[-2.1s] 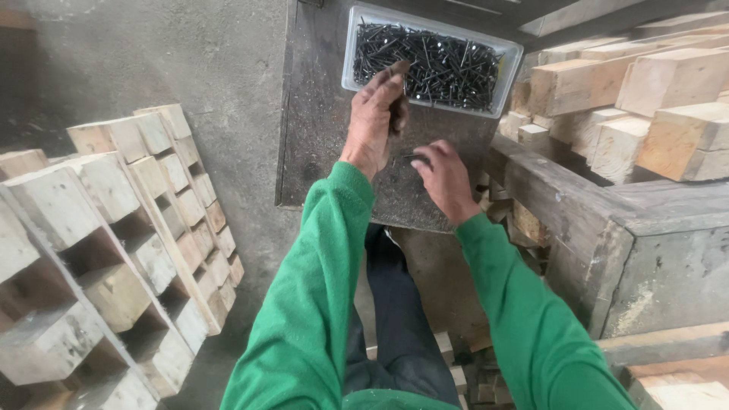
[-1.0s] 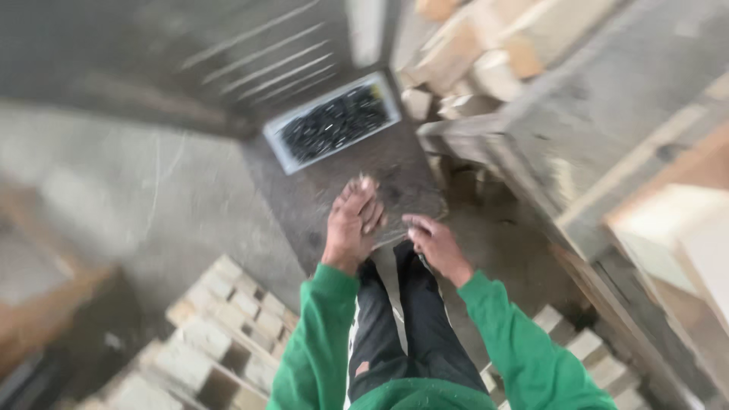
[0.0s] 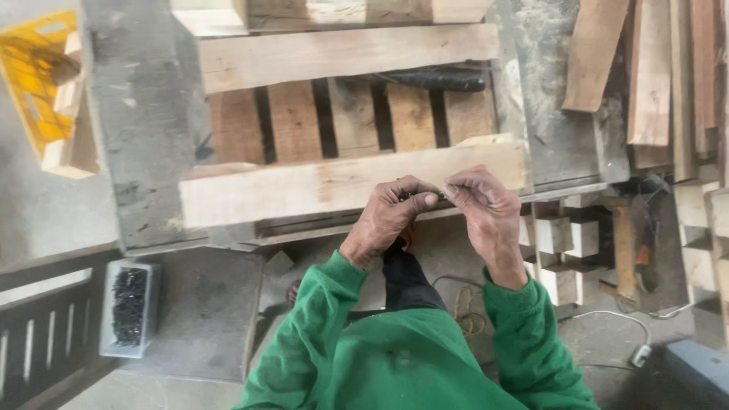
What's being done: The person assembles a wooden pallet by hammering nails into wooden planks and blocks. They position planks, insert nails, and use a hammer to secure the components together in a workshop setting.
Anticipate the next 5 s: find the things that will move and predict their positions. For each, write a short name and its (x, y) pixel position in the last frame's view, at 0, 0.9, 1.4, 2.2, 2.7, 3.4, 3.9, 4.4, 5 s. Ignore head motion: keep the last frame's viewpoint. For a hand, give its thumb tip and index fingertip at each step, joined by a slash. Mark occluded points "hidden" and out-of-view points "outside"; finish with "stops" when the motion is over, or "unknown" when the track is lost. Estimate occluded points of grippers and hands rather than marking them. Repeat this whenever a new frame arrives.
claw hammer with black handle: (416, 79) (411, 72) (558, 234) (469, 260) (473, 252) (535, 273) (513, 249) (520, 245) (532, 242)
handful of dark nails: (410, 196) (443, 140) (446, 147) (456, 161) (476, 177) (479, 186) (458, 160) (463, 142) (463, 148)
left hand: (427, 203)/(432, 205) (452, 141)/(446, 132) (462, 143)/(457, 131) (466, 159)/(457, 159) (493, 175)/(487, 172) (496, 195)/(498, 191) (477, 151)/(471, 152) (472, 146)/(468, 140) (477, 146)/(477, 140)
right hand: (445, 195)/(448, 185) (458, 88)/(458, 84) (528, 284)/(527, 274) (481, 300)/(490, 288) (466, 297)/(468, 297) (509, 297)/(497, 296) (499, 290)/(489, 295) (512, 282)/(503, 293) (526, 275)/(512, 284)

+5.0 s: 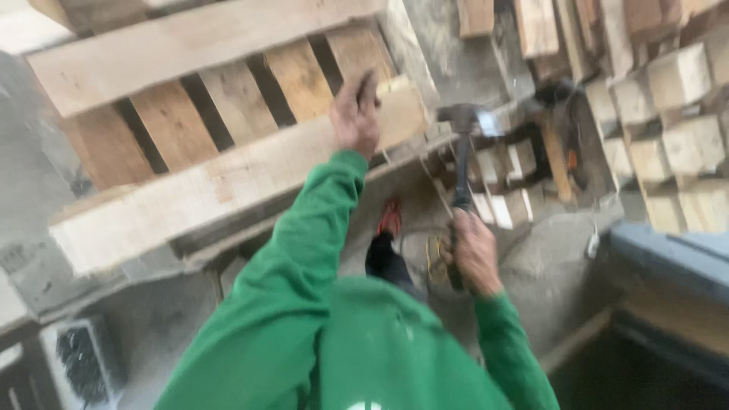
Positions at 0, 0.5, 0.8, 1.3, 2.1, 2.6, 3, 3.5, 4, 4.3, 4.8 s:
claw hammer with black handle: (462, 177) (457, 182) (498, 165) (463, 149) (565, 102) (591, 135) (472, 126) (449, 133) (445, 147) (361, 163) (304, 183)
handful of dark nails: (362, 93) (368, 89) (361, 100) (367, 98) (379, 100) (332, 73) (341, 70) (333, 70) (319, 108) (258, 179) (206, 247)
left hand: (375, 87)/(375, 78) (378, 84)/(374, 74) (367, 73)/(365, 81) (385, 88)/(381, 85) (389, 88)/(382, 67) (335, 58)/(329, 63) (332, 58)/(331, 57) (330, 55)/(333, 57) (295, 97)/(297, 80) (247, 171)/(239, 155) (179, 244)/(183, 235)
right hand: (464, 215)/(457, 225) (456, 214)/(452, 224) (479, 210)/(471, 210) (470, 194)/(468, 201) (546, 172)/(518, 169) (583, 159)/(544, 153) (485, 166)/(479, 181) (460, 165)/(457, 180) (446, 185)/(444, 200) (383, 201)/(385, 213) (334, 211)/(345, 218)

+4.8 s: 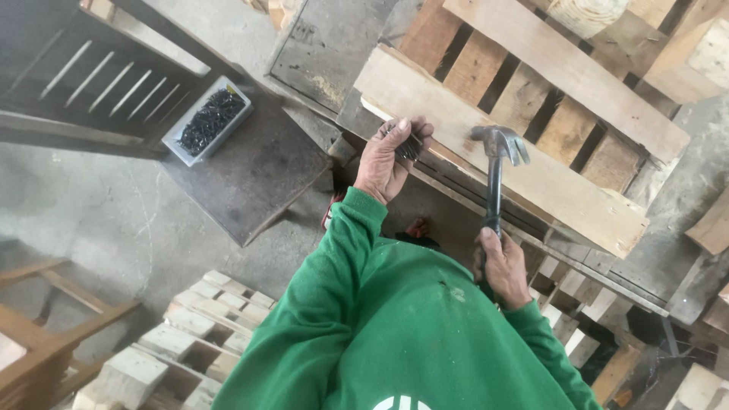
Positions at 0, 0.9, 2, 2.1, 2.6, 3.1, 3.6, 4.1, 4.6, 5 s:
claw hammer with black handle: (494, 194) (422, 176) (399, 136) (415, 140) (427, 169) (427, 174) (471, 135) (471, 137) (576, 79) (513, 117)
handful of dark nails: (408, 145) (363, 69) (360, 89) (360, 78) hidden hidden hidden hidden hidden hidden
left hand: (403, 123)/(409, 121) (379, 68)/(381, 68) (381, 83)/(383, 78) (378, 69)/(381, 65) (391, 56)/(386, 82) (385, 63)/(386, 88) (383, 63)/(380, 91) (381, 60)/(378, 94) (384, 53)/(375, 86) (387, 49)/(380, 82)
right hand: (486, 232)/(478, 243) (390, 205)/(387, 215) (388, 176)/(390, 190) (399, 181)/(399, 190) (414, 200)/(409, 217) (409, 205)/(406, 216) (461, 160)/(441, 180) (491, 148)/(465, 174) (568, 114)/(565, 137) (534, 144)/(554, 149)

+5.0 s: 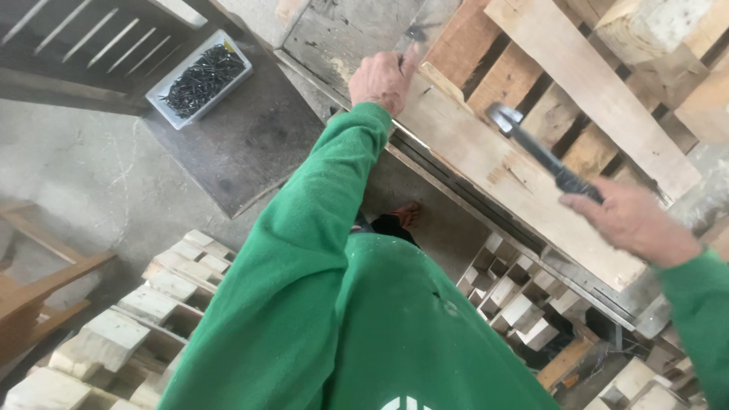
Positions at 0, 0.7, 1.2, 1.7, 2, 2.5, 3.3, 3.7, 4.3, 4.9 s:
claw hammer with black handle: (544, 157) (537, 156) (660, 335) (689, 310) (470, 162) (440, 164) (436, 244) (414, 220) (409, 205) (461, 319)
handful of dark nails: hidden hidden hidden hidden hidden hidden (372, 103) (365, 108) (387, 116) (378, 41)
left hand: (417, 43)/(400, 77) (409, 40)/(398, 71) (393, 46)/(396, 70) (388, 51)/(382, 66) (380, 60)/(372, 65) (374, 57)/(374, 59) (378, 80)/(392, 73) (375, 78)/(381, 85) (410, 131)/(408, 120) (391, 46)/(390, 61)
right hand: (561, 199)/(579, 203) (528, 212)/(524, 217) (647, 353)/(566, 289) (657, 320)/(623, 253) (476, 198)/(461, 204) (439, 204)/(438, 209) (396, 269)/(385, 271) (383, 246)/(376, 256) (371, 246)/(367, 252) (370, 281)/(373, 268)

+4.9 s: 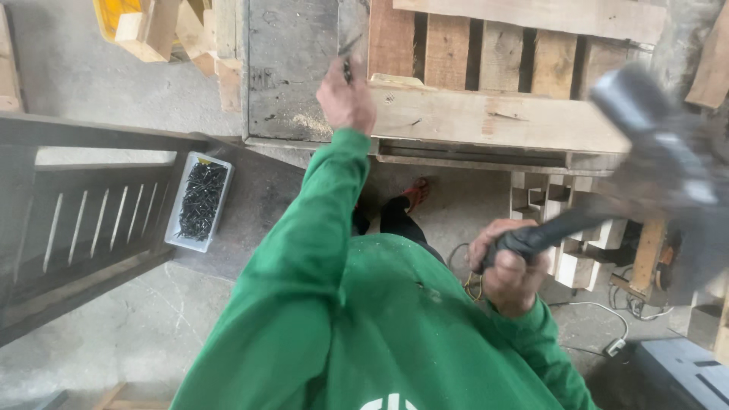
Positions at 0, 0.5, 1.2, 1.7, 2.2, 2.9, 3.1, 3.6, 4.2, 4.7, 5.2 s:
claw hammer with black handle: (587, 214) (667, 280) (442, 191) (441, 181) (549, 183) (563, 185) (569, 181) (606, 208) (572, 168) (633, 222) (625, 233)
handful of dark nails: (347, 71) (345, 76) (339, 63) (334, 72) (484, 137) (533, 135) (532, 113) (519, 80) (517, 100) (484, 52) (488, 52)
left hand: (361, 67)/(365, 79) (348, 70)/(338, 71) (348, 63)/(343, 64) (331, 57)/(332, 50) (489, 111)/(487, 111) (548, 105)/(537, 116) (546, 90)/(537, 103) (539, 89)/(533, 84) (531, 103)/(531, 95) (498, 42)/(495, 46) (495, 51)/(490, 40)
right hand: (492, 239)/(483, 231) (592, 249)/(556, 227) (445, 222)/(442, 225) (438, 218)/(440, 221) (537, 221)/(531, 227) (555, 216)/(546, 224) (561, 222)/(547, 231) (572, 240)/(552, 238) (556, 209)/(544, 214) (603, 209)/(583, 208) (617, 211)/(594, 205)

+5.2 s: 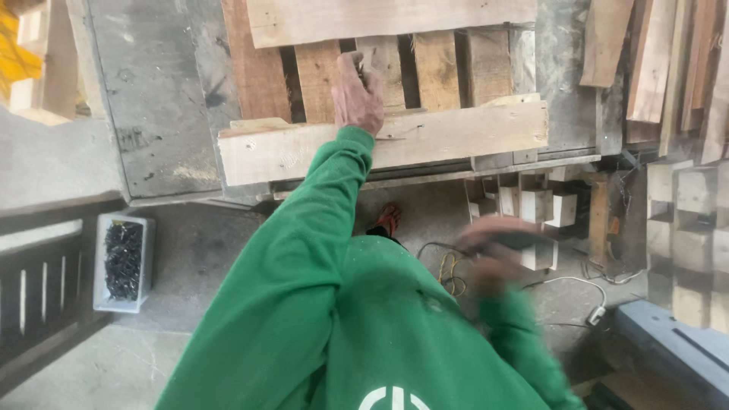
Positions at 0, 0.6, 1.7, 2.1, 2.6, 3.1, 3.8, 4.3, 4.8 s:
claw hammer with black handle: (518, 240) (448, 180) (437, 157) (447, 184) (435, 182) (433, 184) (668, 224) (559, 91) (447, 165)
handful of dark nails: (360, 71) (349, 59) (343, 110) (387, 118) (385, 125) (325, 71) (324, 78) (311, 66) (310, 64)
left hand: (366, 68)/(359, 58) (361, 57)/(354, 55) (364, 107)/(361, 105) (408, 121)/(403, 110) (400, 130)/(401, 121) (337, 55)/(329, 41) (333, 54)/(336, 66) (323, 44)/(324, 59) (316, 47)/(322, 59)
right hand: (504, 219)/(487, 213) (452, 209)/(447, 217) (436, 204)/(434, 216) (445, 221)/(440, 232) (445, 232)/(438, 239) (440, 224)/(434, 234) (565, 219)/(545, 217) (524, 167)/(508, 175) (453, 207)/(452, 214)

